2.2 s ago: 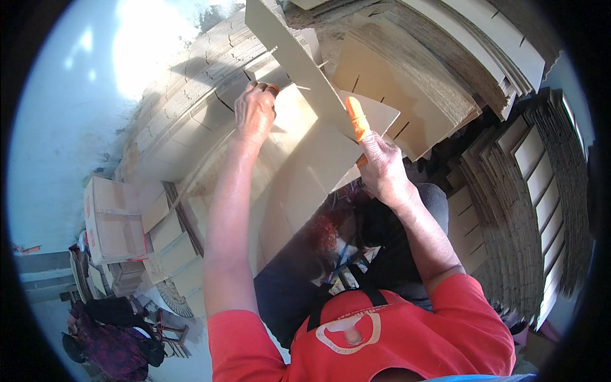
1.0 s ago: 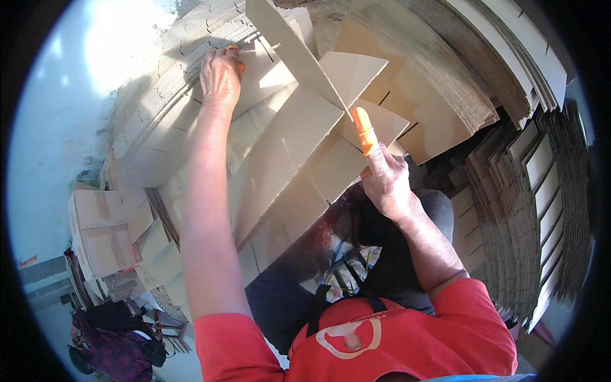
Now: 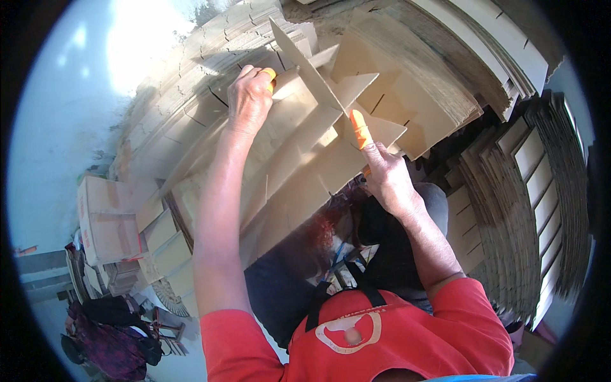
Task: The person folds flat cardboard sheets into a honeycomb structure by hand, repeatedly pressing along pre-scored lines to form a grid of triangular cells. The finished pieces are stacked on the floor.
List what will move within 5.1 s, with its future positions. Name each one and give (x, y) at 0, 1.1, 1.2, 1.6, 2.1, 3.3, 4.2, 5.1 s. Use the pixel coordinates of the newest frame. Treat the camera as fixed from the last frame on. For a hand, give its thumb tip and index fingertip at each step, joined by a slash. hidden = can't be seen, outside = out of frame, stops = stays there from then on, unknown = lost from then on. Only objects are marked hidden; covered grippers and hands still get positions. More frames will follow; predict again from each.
cardboard divider grid: (291, 153) (276, 165) (276, 167) (273, 163) (245, 161) (267, 169) (237, 190) (230, 206)
long slotted cardboard strip: (291, 151) (278, 159) (278, 162) (275, 157) hidden hidden hidden hidden
long slotted cardboard strip: (229, 124) (246, 135) (245, 137) (243, 135) hidden hidden hidden hidden
short slotted cardboard sheet: (393, 94) (397, 91) (396, 87) (398, 76) (323, 109) (310, 140) hidden hidden
short slotted cardboard sheet: hidden hidden hidden hidden hidden (389, 93) (369, 88) (270, 141)
left hand: (268, 82)/(271, 78) (268, 197)/(250, 179) (268, 199)/(250, 180) (271, 191)/(257, 178) (273, 189)/(266, 184) (266, 193)/(255, 179) (263, 197)/(242, 173) (176, 240)/(172, 235)
right hand: (372, 165)/(356, 125) (426, 100)/(433, 80) (428, 95)/(435, 78) (447, 79)/(446, 76) (400, 114)/(391, 57) (402, 102)/(403, 79) (427, 46)/(417, 35) (308, 138)/(283, 95)

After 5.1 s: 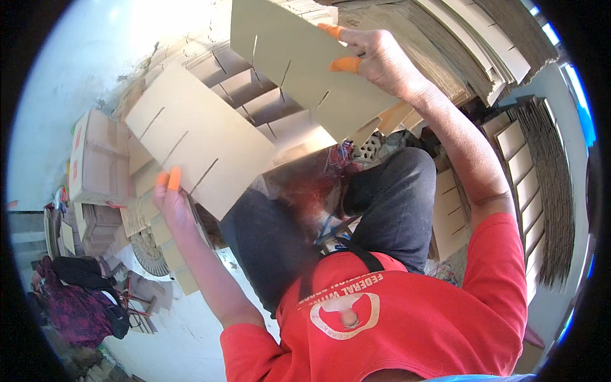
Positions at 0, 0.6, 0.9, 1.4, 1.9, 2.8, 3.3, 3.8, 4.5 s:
cardboard divider grid: (263, 105) (263, 105) (276, 96) (257, 114) (240, 130) (245, 123) (257, 110) (268, 104) (286, 99)
short slotted cardboard sheet: (305, 67) (295, 84) (293, 100) hidden hidden hidden hidden hidden hidden
short slotted cardboard sheet: (199, 138) (207, 130) (209, 130) (248, 96) (267, 84) (257, 91) (248, 102) (249, 105) (278, 92)
left hand: (176, 171)/(172, 168) (186, 166)/(181, 166) (186, 163)/(181, 162) (211, 134)/(201, 127) (241, 154)/(238, 144) (242, 147)/(241, 139) (242, 144)/(240, 134) (240, 146)/(238, 136) (237, 146)/(234, 137)
right hand: (338, 67)/(325, 35) (317, 79)/(300, 51) (302, 101)/(297, 94) (310, 112)/(303, 65) (321, 95)/(300, 58) (303, 105)/(282, 77) (289, 119)/(279, 106) (299, 133)/(286, 124) (424, 82)/(431, 73)

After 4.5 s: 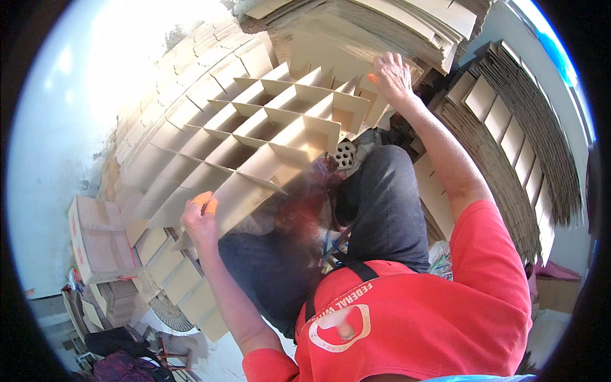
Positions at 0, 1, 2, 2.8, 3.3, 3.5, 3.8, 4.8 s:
cardboard divider grid: (243, 143) (223, 162) (210, 201) (209, 200) (208, 183) (212, 177) (213, 176) (208, 187)
short slotted cardboard sheet: (344, 72) (321, 55) (186, 165) (181, 180) (202, 188) hidden hidden hidden
short slotted cardboard sheet: hidden hidden (249, 129) (249, 129) (249, 129) (249, 129) (283, 108) (266, 77)
left hand: (213, 201)/(208, 193) (215, 196)/(209, 190) (201, 212)/(197, 206) (198, 212)/(196, 203) (201, 208)/(196, 202) (201, 210)/(195, 204) (199, 211)/(193, 204) (191, 220)/(177, 211)
right hand: (373, 76)/(376, 63) (364, 17)/(366, 8) (204, 151)/(179, 130) (190, 170)/(178, 166) (219, 176)/(210, 159) (271, 90)/(268, 55) (317, 84)/(326, 71) (316, 13)/(313, 12)

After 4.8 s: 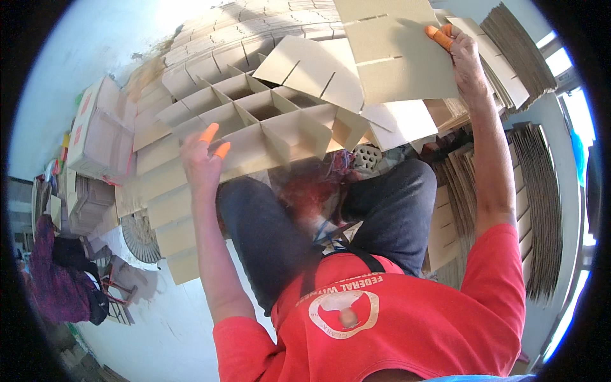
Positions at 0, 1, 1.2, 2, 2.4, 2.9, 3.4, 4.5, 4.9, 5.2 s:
cardboard divider grid: (258, 119) (254, 142) (251, 143) (240, 126) (248, 113) (264, 111) (293, 103) (307, 56) (101, 91) (108, 111)
short slotted cardboard sheet: (401, 48) (206, 114) (198, 111) (208, 130) (224, 140) hidden hidden hidden hidden hidden
short slotted cardboard sheet: (320, 74) (320, 74) (320, 74) (320, 74) (320, 74) (345, 80) (422, 54) (422, 76) (405, 70) (415, 43)
short slotted cardboard sheet: (396, 119) (396, 119) (396, 119) (396, 119) (396, 119) (408, 121) (448, 104) (442, 116) (421, 113) (417, 96)
left hand: (224, 143)/(215, 126) (210, 147)/(208, 143) (210, 144)/(209, 140) (211, 142)/(209, 136) (224, 153)/(218, 120) (232, 148)/(226, 116) (224, 136)/(228, 89) (189, 123)/(181, 116) (122, 194)/(109, 195) (110, 197)/(103, 194)
right hand: (430, 31)/(425, 29) (209, 80)/(193, 65) (206, 81)/(188, 66) (208, 118)/(204, 113) (260, 85)/(256, 64) (378, 85)/(393, 56) (467, 59)/(466, 49) (435, 73)/(445, 68) (434, 72)/(436, 63) (449, 64)/(454, 61)

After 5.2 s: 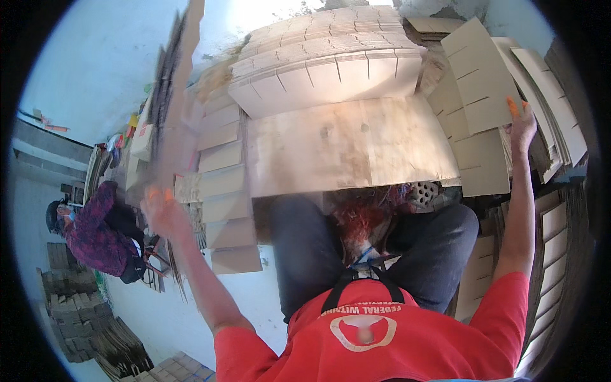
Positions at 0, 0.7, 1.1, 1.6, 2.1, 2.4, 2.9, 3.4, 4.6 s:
cardboard divider grid: (172, 119) (214, 159) (214, 159) hidden hidden hidden hidden hidden hidden
short slotted cardboard sheet: (479, 76) (423, 79) (354, 86) (437, 70) (448, 72) (443, 71) (432, 65) (434, 65) (426, 66)
long slotted cardboard strip: hidden hidden hidden (309, 92) (309, 92) (313, 86) (311, 98) (308, 95) (305, 109)
left hand: (167, 190)/(161, 187) (310, 132)/(298, 118) (309, 113)/(297, 102) (245, 146)/(229, 142) (373, 76)/(366, 55) (374, 64)/(376, 56) (386, 76)/(387, 77) (378, 72)/(383, 66) (379, 84)/(385, 82)
right hand: (513, 103)/(518, 100) (457, 118)/(460, 105) (401, 121)/(401, 96) (457, 104)/(469, 89) (459, 100)/(480, 75) (454, 102)/(472, 79) (446, 102)/(461, 78) (447, 102)/(464, 78) (439, 106)/(452, 83)

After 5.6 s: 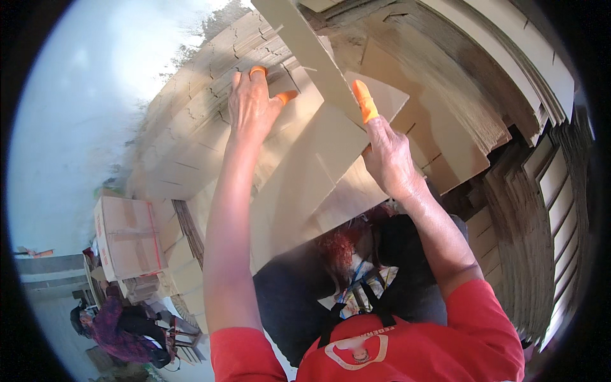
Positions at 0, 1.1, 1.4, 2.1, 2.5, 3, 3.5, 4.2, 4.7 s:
short slotted cardboard sheet: (315, 62) (311, 71) (319, 73) (312, 71) (307, 74) (312, 79) (336, 95) (367, 146) (374, 138)
short slotted cardboard sheet: (430, 124) (430, 124) (430, 124) (430, 124) (430, 124) (430, 124) (430, 124) (430, 124) (436, 105)
long slotted cardboard strip: (310, 167) (316, 189) (323, 186) (328, 200) (326, 198) (324, 200) (332, 223) (311, 234) (306, 220)
long slotted cardboard strip: (215, 143) (235, 162) (261, 165) (294, 163) (292, 163) (289, 171) (298, 193) (284, 202) (285, 188)
long slotted cardboard strip: hidden hidden (222, 135) (226, 139) (226, 141) (228, 143) (241, 170) (254, 177) (255, 165)
left hand: (290, 95)/(269, 79) (286, 109)/(292, 106) (314, 140)/(320, 130) (266, 93)/(265, 83) (268, 94)/(273, 86) (274, 92)/(280, 88) (301, 112)/(301, 105) (287, 234)/(268, 205) (281, 222)/(273, 208)
right hand: (373, 141)/(359, 101) (382, 171)/(370, 136) (380, 169)/(365, 139) (379, 181)/(367, 144) (378, 182)/(363, 148) (384, 181)/(364, 149) (412, 194)/(393, 167) (422, 142)/(426, 108) (474, 111)/(485, 100)

